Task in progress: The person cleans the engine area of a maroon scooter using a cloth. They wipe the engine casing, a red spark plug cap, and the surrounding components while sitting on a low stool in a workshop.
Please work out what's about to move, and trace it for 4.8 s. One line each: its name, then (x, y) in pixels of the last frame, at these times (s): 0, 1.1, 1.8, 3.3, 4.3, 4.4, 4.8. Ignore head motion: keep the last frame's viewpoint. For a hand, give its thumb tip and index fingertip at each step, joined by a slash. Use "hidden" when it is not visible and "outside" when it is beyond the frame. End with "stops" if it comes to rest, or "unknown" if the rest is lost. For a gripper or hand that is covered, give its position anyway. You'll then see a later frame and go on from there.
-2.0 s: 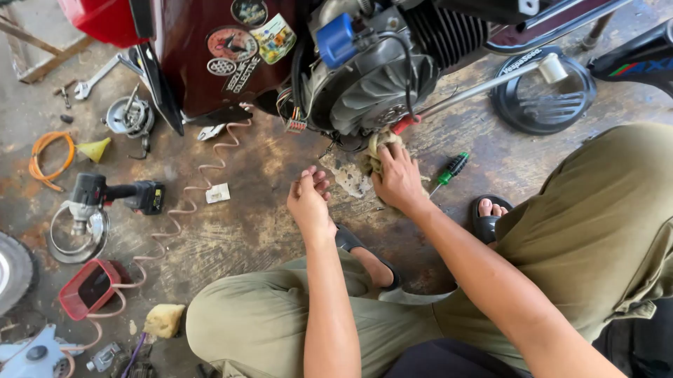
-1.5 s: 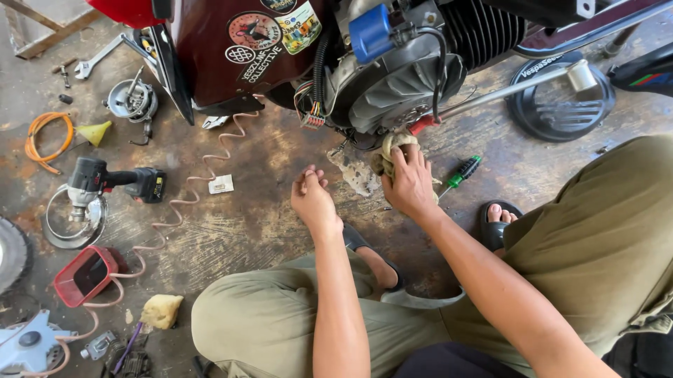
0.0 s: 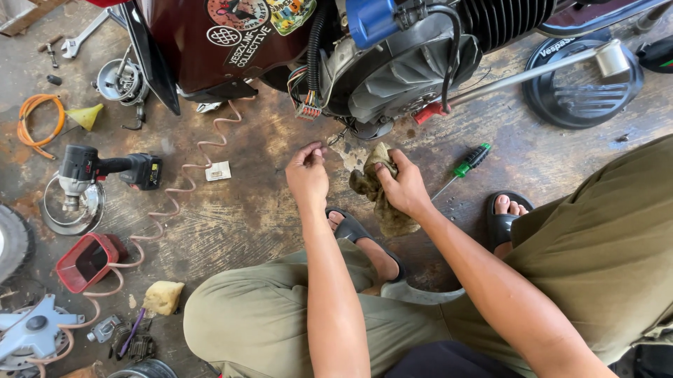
dirty olive cloth: (379, 187) (376, 167) (384, 179) (373, 155) (370, 147) (368, 146) (358, 134)
left hand: (317, 153)/(320, 144) (333, 147)/(328, 146) (360, 150)/(366, 167) (329, 117)/(326, 115) (328, 122)/(326, 122) stops
right hand: (378, 167)/(382, 159) (373, 171)/(377, 151) (386, 167)/(392, 142) (375, 158)/(371, 124) (370, 167)/(366, 133) (365, 163)/(363, 127) (356, 159)/(347, 123)

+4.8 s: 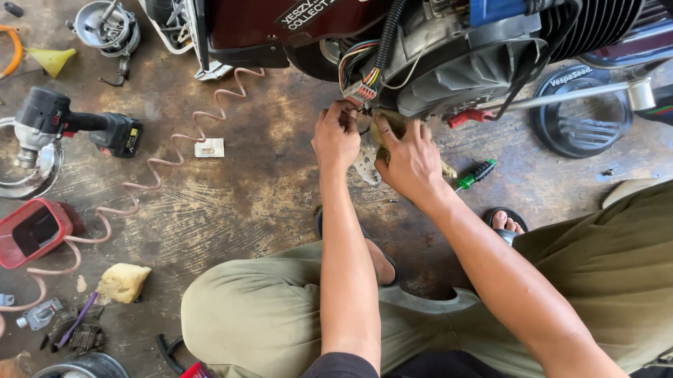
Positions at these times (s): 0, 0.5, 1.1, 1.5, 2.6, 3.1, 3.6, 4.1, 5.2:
dirty olive cloth: (387, 131) (388, 127) (397, 127) (407, 138) (395, 152) (389, 174) (390, 183) stops
left hand: (353, 114)/(352, 113) (352, 113)/(348, 113) (352, 111)/(349, 117) (353, 112)/(348, 117) (357, 135)/(352, 131) stops
right hand: (381, 158)/(377, 117) (376, 156)/(372, 118) (375, 151)/(372, 115) (392, 158)/(388, 130) (392, 162)/(394, 128) (383, 179)/(383, 144) (387, 179)/(386, 147) (388, 178)/(386, 144) (387, 170)/(384, 134)

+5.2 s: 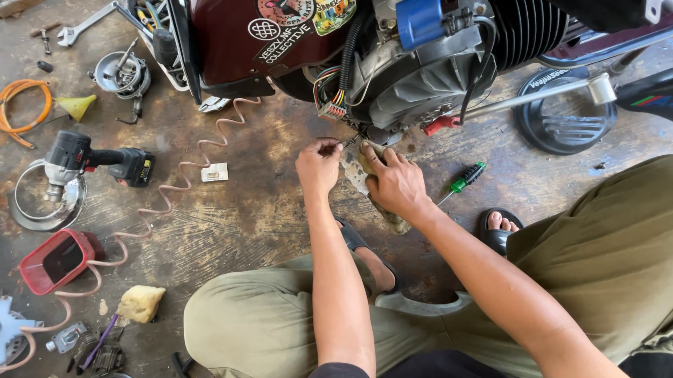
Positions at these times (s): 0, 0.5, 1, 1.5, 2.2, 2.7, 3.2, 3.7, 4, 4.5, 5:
dirty olive cloth: (376, 189) (377, 189) (374, 190) (376, 192) (379, 192) (370, 183) (357, 196) (345, 187) (342, 172) (343, 181) (342, 184)
left hand: (339, 149)/(337, 147) (338, 149)/(336, 145) (341, 148)/(338, 144) (338, 151)/(341, 137) (342, 133)/(341, 135) (347, 147)/(341, 150) (338, 146)/(337, 151) (327, 146)/(332, 151) (337, 150)/(336, 148) (341, 158)/(344, 153) (341, 157)/(345, 153)
right hand: (371, 178)/(366, 145) (372, 176)/(372, 139) (367, 178)/(364, 141) (373, 176)/(369, 142) (374, 176)/(369, 142) (365, 172)/(358, 141) (373, 171)/(371, 172) (369, 163)/(362, 160) (358, 153)/(343, 152) (362, 157)/(346, 157) (359, 156)/(346, 157)

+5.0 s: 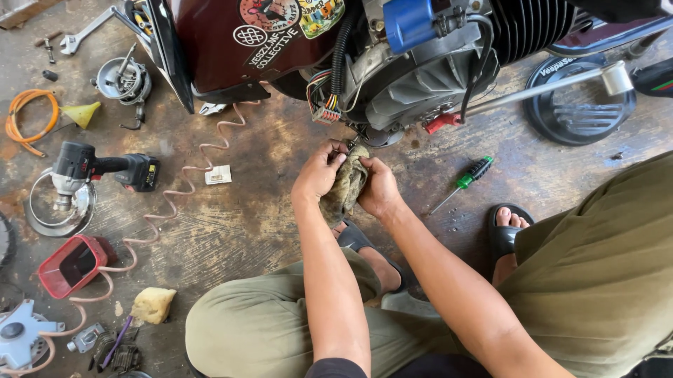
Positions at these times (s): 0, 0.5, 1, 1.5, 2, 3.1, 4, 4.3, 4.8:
dirty olive cloth: (345, 185) (356, 195) (365, 195) (314, 212) (340, 212) (392, 190) (448, 203) (442, 192) (448, 170)
red spark plug cap with black lead: (443, 121) (443, 121) (443, 121) (443, 121) (443, 121) (459, 198) (489, 190) (494, 186) (516, 176)
thin dark cable end: (352, 142) (349, 142) (345, 148) (348, 156) stops
left hand: (343, 158)/(346, 153) (340, 149)/(333, 146) (335, 153)/(330, 155) (305, 171)/(330, 178) (334, 177)/(340, 194) (391, 155)/(373, 156) (453, 184)/(460, 181) (428, 180)/(439, 174) (446, 179)/(441, 168)
right hand: (361, 156)/(348, 157) (375, 169)/(364, 172) (381, 174)/(370, 179) (323, 191)/(320, 184) (352, 216)/(346, 212) (474, 198)/(464, 186) (504, 184)/(506, 175) (497, 193)/(507, 176) (519, 179)/(522, 165)

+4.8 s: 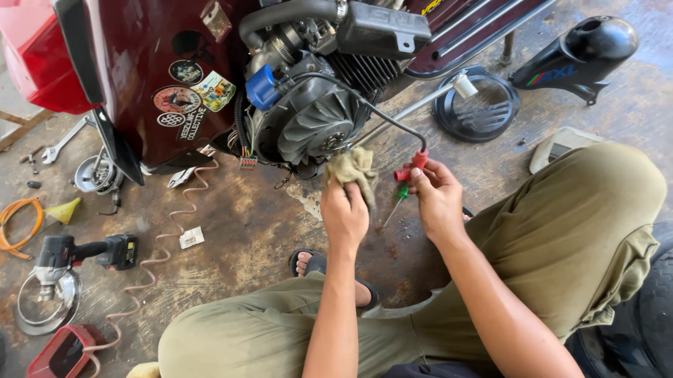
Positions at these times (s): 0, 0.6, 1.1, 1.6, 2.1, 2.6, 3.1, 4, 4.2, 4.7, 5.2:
dirty olive cloth: (353, 173) (397, 177) (423, 195) (421, 180) (401, 193) (411, 189) (401, 185) (388, 159) stops
red spark plug cap with black lead: (412, 168) (412, 174) (426, 164) (436, 179) (432, 166) (418, 168) (390, 158) (395, 152) (394, 156) (394, 158) (399, 165)
left hand: (351, 181)/(350, 173) (394, 182)/(398, 162) (435, 178)/(420, 166) (430, 158)/(411, 174) (370, 162)/(394, 163) (403, 172)/(414, 181) (377, 153)/(390, 156) (388, 162)/(391, 162) (390, 165)/(395, 164) (376, 158)/(391, 161) (384, 162)/(396, 178)
right hand: (415, 170)/(416, 159) (418, 172)/(415, 166) (426, 180)/(428, 180) (431, 180)/(428, 174) (439, 169)/(442, 161) (435, 188)/(431, 169) (440, 176)/(443, 170) (410, 168)/(395, 177) (411, 165)/(399, 178) (394, 170)/(401, 174) (416, 161)/(410, 173)

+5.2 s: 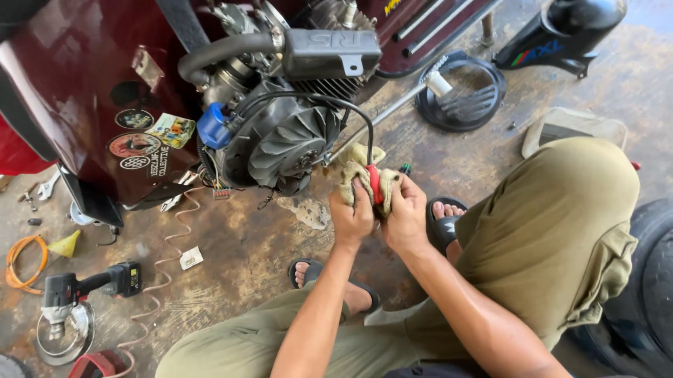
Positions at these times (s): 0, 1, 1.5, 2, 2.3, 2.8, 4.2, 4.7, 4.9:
dirty olive cloth: (364, 181) (364, 183) (370, 186) (371, 186) (357, 196) (330, 221) (294, 242) stops
red spark plug cap with black lead: (374, 183) (369, 188) (371, 188) (376, 188) (365, 177) (336, 165) stops
left hand: (358, 181)/(373, 195) (352, 173)/(372, 190) (351, 174)/(368, 195) (357, 177)/(370, 193) (344, 178)/(354, 189) (303, 206)/(318, 201) (261, 230)/(267, 214) stops
right hand: (392, 176)/(386, 189) (389, 170)/(385, 196) (394, 171)/(379, 159) (401, 162)/(386, 169) (381, 201)/(381, 177) (349, 203)/(348, 216) (244, 145)/(230, 126) (260, 136)/(243, 114) (261, 138)/(257, 116)

